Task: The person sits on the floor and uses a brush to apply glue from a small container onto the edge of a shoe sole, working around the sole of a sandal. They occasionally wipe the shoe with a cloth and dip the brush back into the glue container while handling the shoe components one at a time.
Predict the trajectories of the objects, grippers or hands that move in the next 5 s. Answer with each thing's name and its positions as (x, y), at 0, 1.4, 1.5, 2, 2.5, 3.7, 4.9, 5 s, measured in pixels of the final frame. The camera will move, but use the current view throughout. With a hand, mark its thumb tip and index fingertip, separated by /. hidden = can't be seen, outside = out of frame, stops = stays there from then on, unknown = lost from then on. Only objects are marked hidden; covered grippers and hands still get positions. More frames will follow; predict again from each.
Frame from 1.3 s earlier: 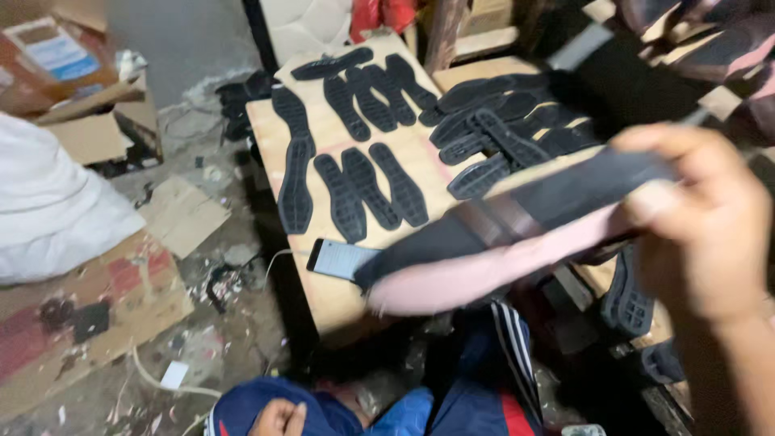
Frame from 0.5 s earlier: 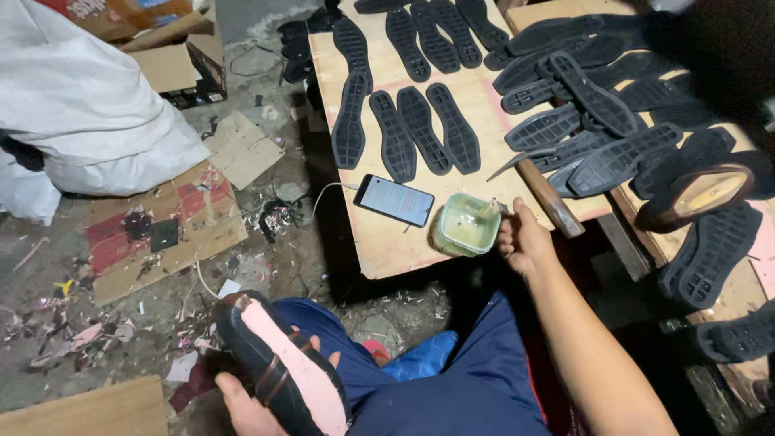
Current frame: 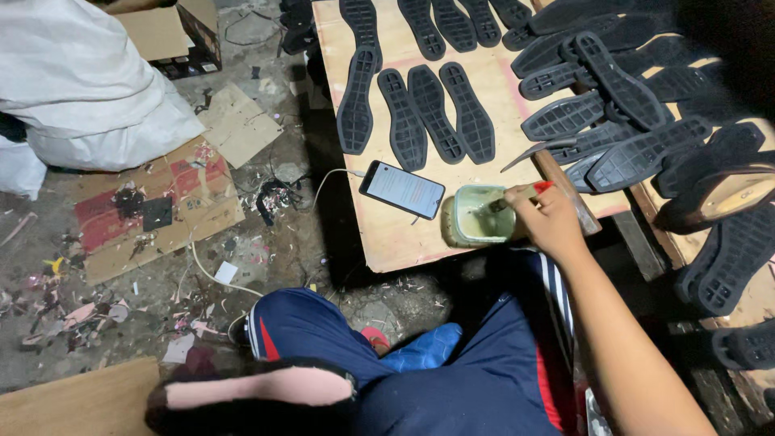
black shoe with brown strap and pink underside on a last: (254, 397) (398, 282) (413, 289) (425, 309) stops
cream glue brush with red handle tip: (518, 197) (556, 238) (562, 248) (556, 297) (558, 304) (535, 375) (543, 339) (541, 342)
left hand: (222, 377)/(278, 336) (372, 316)/(378, 250) (384, 323)/(387, 253) (405, 358)/(393, 266) (409, 366)/(386, 270) (404, 351)/(384, 262) (404, 348)/(390, 271) (406, 346)/(389, 270)
right hand: (509, 195)/(506, 193) (551, 248)/(540, 230) (552, 260)/(543, 239) (519, 297)/(526, 276) (520, 306)/(523, 281) (494, 361)/(502, 341) (503, 341)/(506, 316) (500, 341)/(502, 315)

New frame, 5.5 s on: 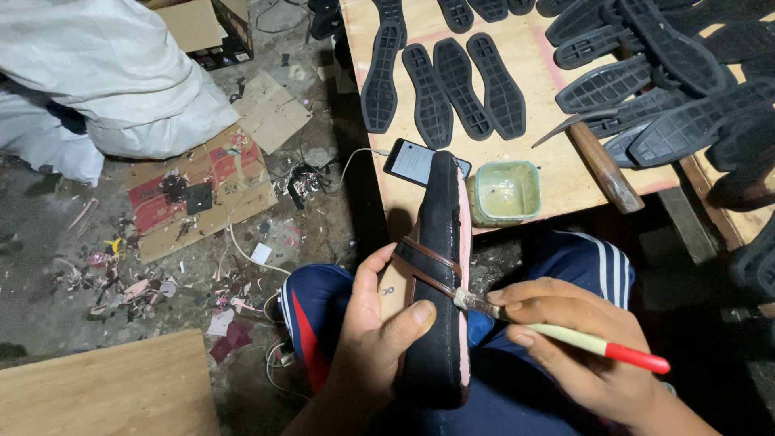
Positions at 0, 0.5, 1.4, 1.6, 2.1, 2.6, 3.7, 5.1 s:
black shoe with brown strap and pink underside on a last: (434, 279) (439, 281) (438, 275) (435, 270) (436, 266) (429, 256) (311, 352) (422, 224)
cream glue brush with red handle tip: (559, 332) (566, 319) (574, 342) (565, 361) (566, 344) (558, 362) (519, 190) (540, 338)
left hand: (423, 308)/(406, 250) (427, 307)/(411, 253) (434, 313)/(405, 247) (432, 313)/(398, 245) (432, 304)/(402, 238) (424, 297)/(392, 232) (309, 387)/(291, 361) (429, 292)/(394, 262)
right hand: (516, 334)/(515, 311) (524, 323)/(522, 299) (526, 341)/(532, 314) (511, 338)/(528, 318) (520, 336)/(523, 314) (507, 352)/(513, 332) (504, 191)/(513, 183) (514, 333)/(509, 309)

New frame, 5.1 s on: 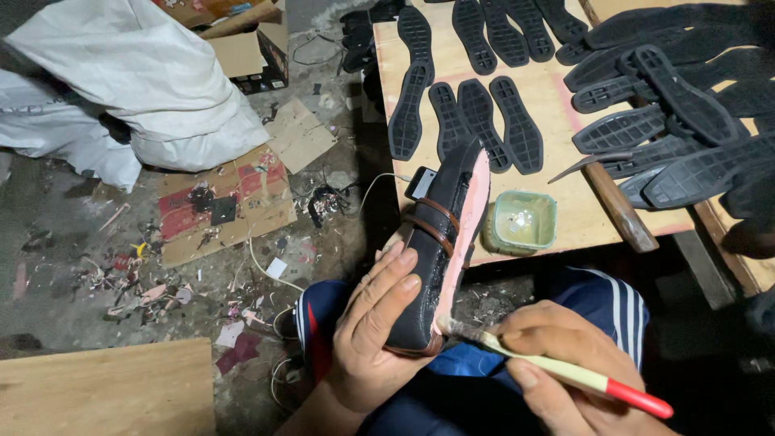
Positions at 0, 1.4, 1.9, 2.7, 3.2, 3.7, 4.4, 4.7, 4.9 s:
black shoe with brown strap and pink underside on a last: (441, 245) (432, 262) (431, 255) (417, 243) (418, 247) (434, 255) (452, 259) stops
cream glue brush with red handle tip: (551, 366) (584, 288) (556, 306) (531, 303) (527, 310) (543, 299) (579, 338) (579, 332) (569, 342)
left hand: (443, 312)/(414, 278) (422, 321)/(383, 249) (357, 273)/(397, 264) (351, 276)/(387, 263) (349, 281)/(385, 267) (383, 297)/(385, 269) (452, 328)/(422, 301) (457, 326)/(424, 308) (459, 349)/(431, 315)
right hand: (525, 359)/(521, 334) (559, 295)/(553, 271) (545, 316)/(529, 296) (524, 308)/(510, 295) (521, 313)/(505, 300) (533, 307)/(518, 290) (531, 335)/(535, 310) (532, 333)/(535, 304) (526, 328)/(535, 300)

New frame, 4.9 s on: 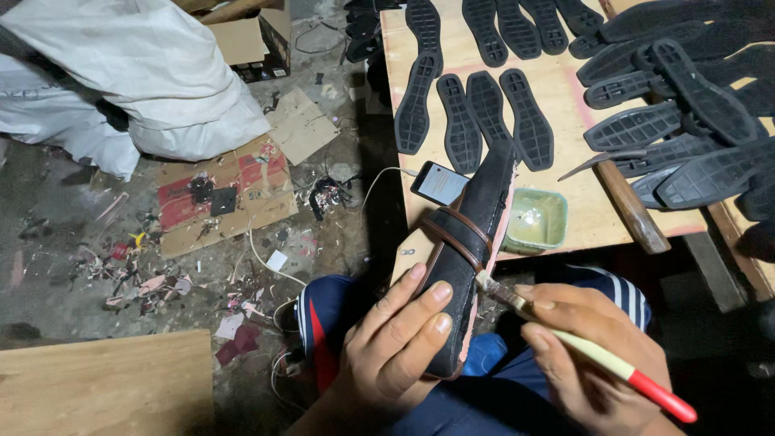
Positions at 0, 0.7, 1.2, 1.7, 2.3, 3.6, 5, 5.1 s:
black shoe with brown strap and pink underside on a last: (463, 254) (464, 255) (464, 251) (463, 252) (456, 260) (462, 290) (458, 308) (458, 308)
cream glue brush with red handle tip: (581, 345) (573, 381) (562, 380) (573, 379) (567, 392) (554, 369) (544, 368) (544, 368)
left hand: (469, 350)/(441, 317) (468, 339)/(445, 317) (462, 330)/(442, 310) (463, 330)/(440, 303) (458, 336)/(438, 292) (449, 349)/(439, 280) (457, 363)/(440, 287) (456, 363)/(439, 288)
right hand: (537, 330)/(548, 302) (531, 360)/(543, 338) (517, 365)/(530, 344) (524, 359)/(531, 339) (518, 377)/(526, 357) (510, 363)/(511, 342) (500, 362)/(504, 351) (499, 360)/(502, 349)

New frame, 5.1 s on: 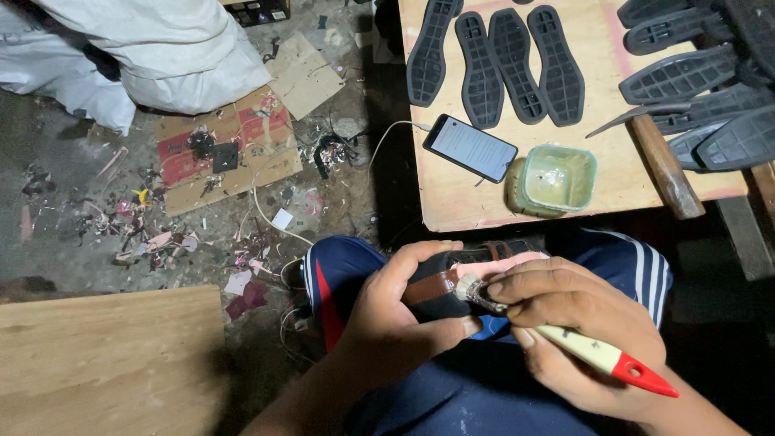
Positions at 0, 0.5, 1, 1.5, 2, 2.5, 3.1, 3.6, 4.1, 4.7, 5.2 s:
black shoe with brown strap and pink underside on a last: (472, 274) (405, 279) (353, 314) (407, 277) (390, 234) (432, 278) (420, 277) (430, 284) (422, 281) stops
cream glue brush with red handle tip: (564, 339) (626, 176) (562, 172) (619, 176) (658, 209) (608, 271) (535, 352) (579, 310) (597, 293) (589, 305) (575, 310)
left hand: (469, 329)/(453, 252) (320, 271)/(345, 243) (251, 249)/(315, 238) (374, 260)/(410, 250) (348, 223)/(407, 215) (408, 310)/(437, 214) (378, 302)/(446, 241) (415, 321)/(431, 224) (416, 331)/(410, 226) (416, 331)/(408, 230) (408, 330)/(406, 232)
right hand: (516, 329)/(521, 318) (606, 185)/(602, 172) (545, 183)/(554, 170) (601, 179)/(619, 160) (638, 205)/(626, 202) (580, 274)/(593, 242) (491, 343)/(514, 323) (534, 305)/(560, 275) (563, 292)/(584, 259) (549, 297)/(574, 265) (537, 300)/(566, 274)

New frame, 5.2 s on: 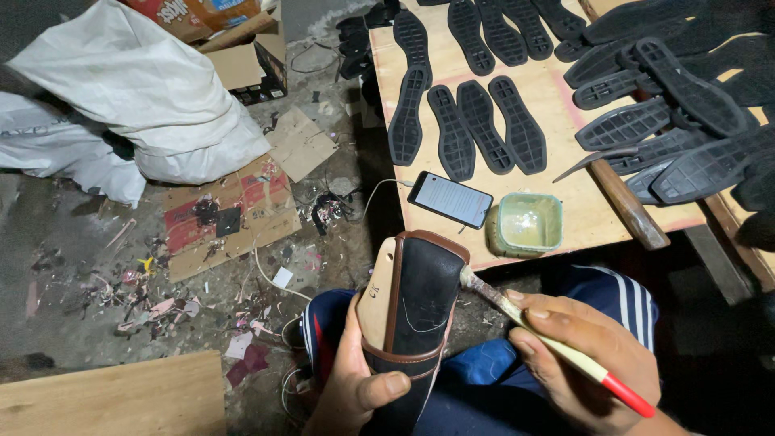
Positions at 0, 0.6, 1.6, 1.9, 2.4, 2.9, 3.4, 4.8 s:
cream glue brush with red handle tip: (553, 343) (530, 345) (537, 341) (528, 356) (555, 331) (533, 349) (531, 356) (518, 362)
left hand: (399, 374)/(396, 280) (394, 370)/(399, 290) (393, 356)/(421, 290) (390, 352)/(414, 292) (396, 356)/(416, 290) (394, 353)/(407, 292) (391, 353)/(405, 284) (387, 330)/(412, 278)
right hand: (520, 336)/(540, 308) (498, 340)/(511, 314) (502, 337)/(514, 311) (493, 354)/(502, 328) (524, 329)/(534, 304) (505, 352)/(507, 326) (507, 364)/(503, 343) (489, 362)/(497, 338)

